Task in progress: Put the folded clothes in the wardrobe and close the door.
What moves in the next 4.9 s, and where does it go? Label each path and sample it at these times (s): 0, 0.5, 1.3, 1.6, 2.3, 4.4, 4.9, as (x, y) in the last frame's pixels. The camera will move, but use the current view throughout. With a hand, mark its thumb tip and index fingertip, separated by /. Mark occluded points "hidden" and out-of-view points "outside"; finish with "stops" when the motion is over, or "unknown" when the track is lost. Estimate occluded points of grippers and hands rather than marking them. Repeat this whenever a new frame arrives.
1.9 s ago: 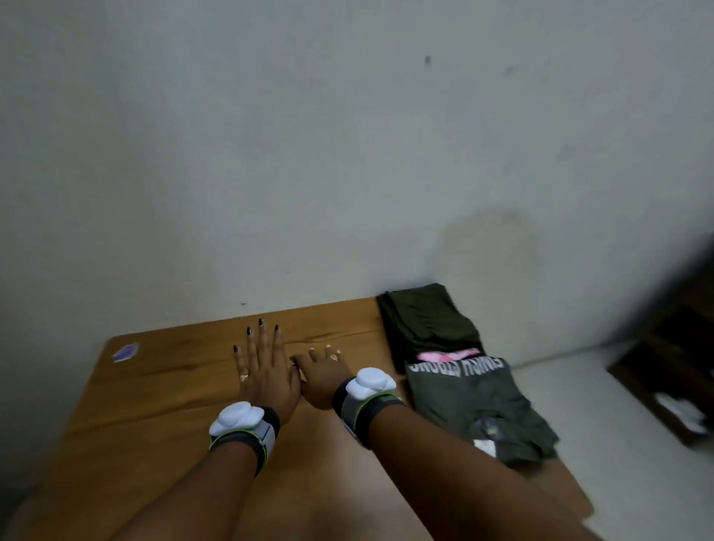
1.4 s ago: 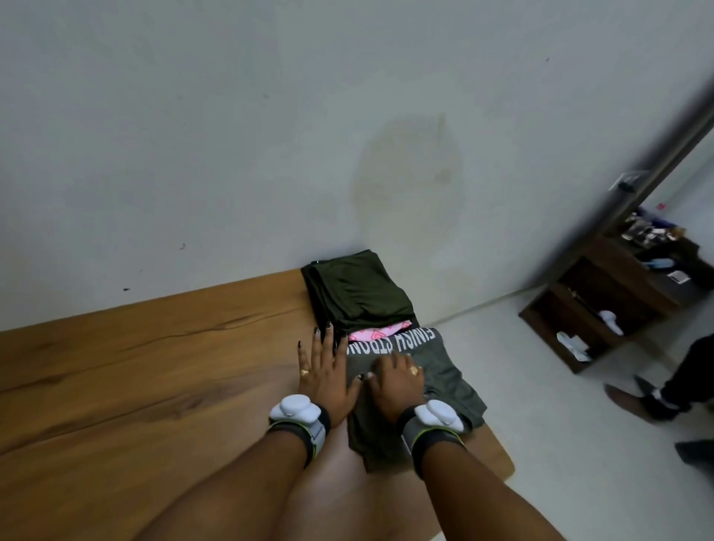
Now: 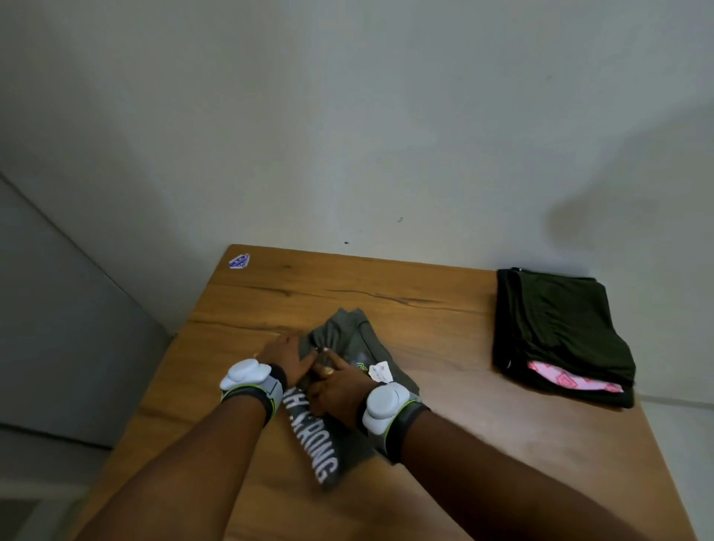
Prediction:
folded grey-green FINISH STRONG T-shirt: (340, 396) (326, 373) (305, 384) (272, 386) outside outside outside
left hand: (317, 351)/(299, 336) (302, 363)/(286, 361) (252, 360)/(274, 376) (236, 390)/(249, 397) outside unknown
right hand: (322, 413)/(314, 403) (365, 362)/(360, 353) (337, 373)/(338, 365) (306, 362)/(308, 360) outside outside outside

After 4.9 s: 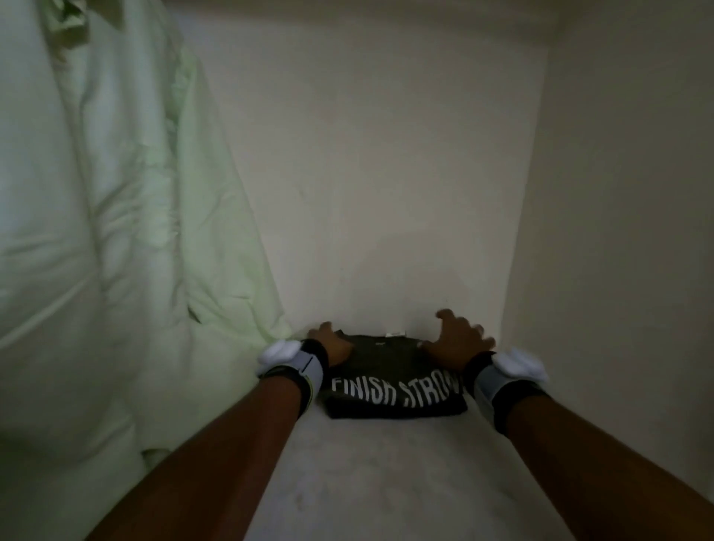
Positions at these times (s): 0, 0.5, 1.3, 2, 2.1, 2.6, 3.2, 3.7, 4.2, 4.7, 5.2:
left hand: (351, 345)/(325, 328) (384, 402)/(348, 363) outside/(357, 528) unknown
right hand: (416, 344)/(441, 317) (406, 416)/(415, 369) outside/(482, 532) outside unknown

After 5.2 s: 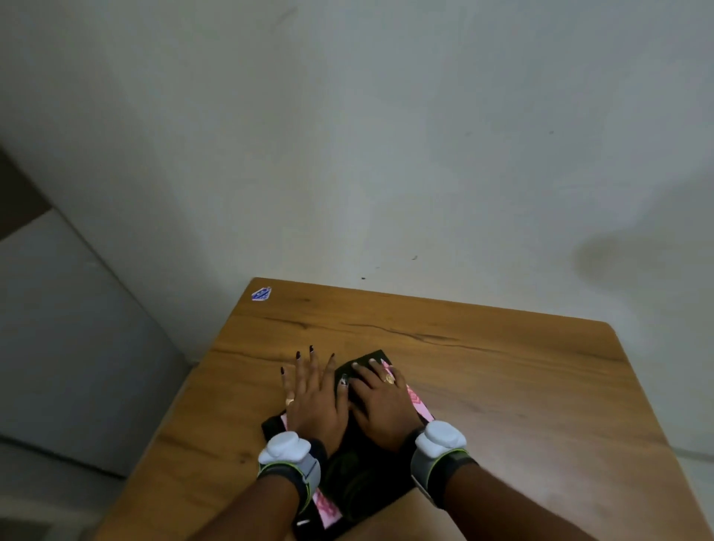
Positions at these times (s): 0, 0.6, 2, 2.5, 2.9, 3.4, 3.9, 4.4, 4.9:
stack of folded dark green, pink and black clothes: (351, 446) (360, 447) outside outside hidden outside outside outside outside
left hand: (344, 376)/(334, 364) (329, 432)/(307, 394) outside outside unknown
right hand: (352, 410)/(350, 395) (373, 400)/(398, 358) outside/(58, 532) outside outside outside outside outside outside

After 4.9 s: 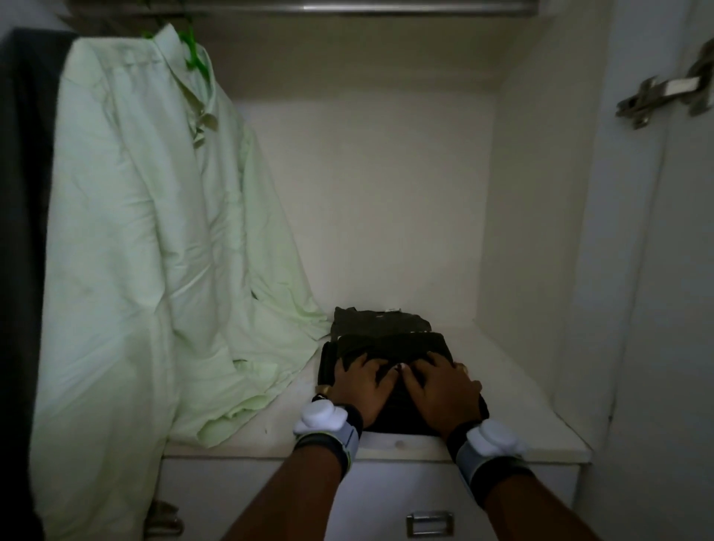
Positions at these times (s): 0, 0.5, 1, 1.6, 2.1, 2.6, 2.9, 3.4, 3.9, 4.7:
stack of folded dark green, pink and black clothes: (396, 379) (381, 422) (381, 422) (381, 422) (381, 422) (381, 422) (381, 422) (381, 422) hidden hidden
left wardrobe door, grey with brown stripe: outside outside outside outside outside outside outside (18, 223) (97, 192) (130, 210)
right wardrobe door, grey with brown stripe: (672, 312) (672, 312) (672, 312) (672, 312) (695, 254) (552, 256) (523, 251) (507, 214) (499, 183) (503, 196)
left hand: (398, 362)/(389, 364) (375, 359)/(347, 325) outside/(297, 431) unknown
right hand: (404, 365)/(408, 368) (408, 372)/(418, 342) outside/(396, 506) unknown

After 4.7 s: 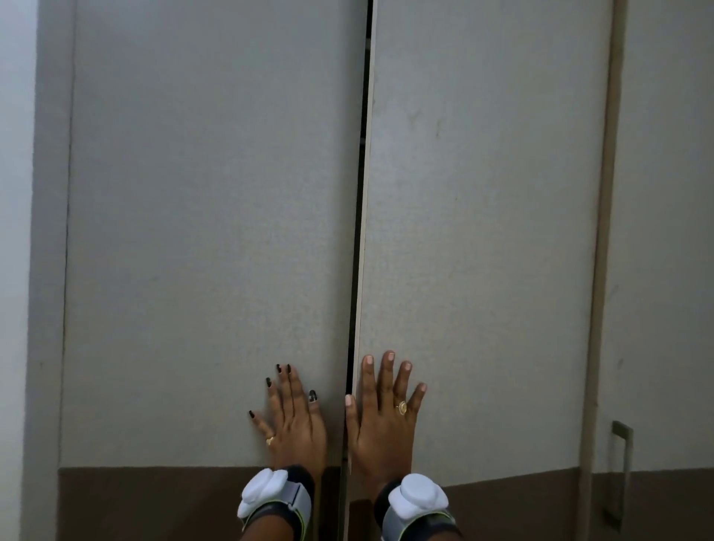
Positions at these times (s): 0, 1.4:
right wardrobe door, grey with brown stripe: (480, 268) (477, 283)
left hand: (307, 397)/(285, 368) (337, 389)/(299, 374)

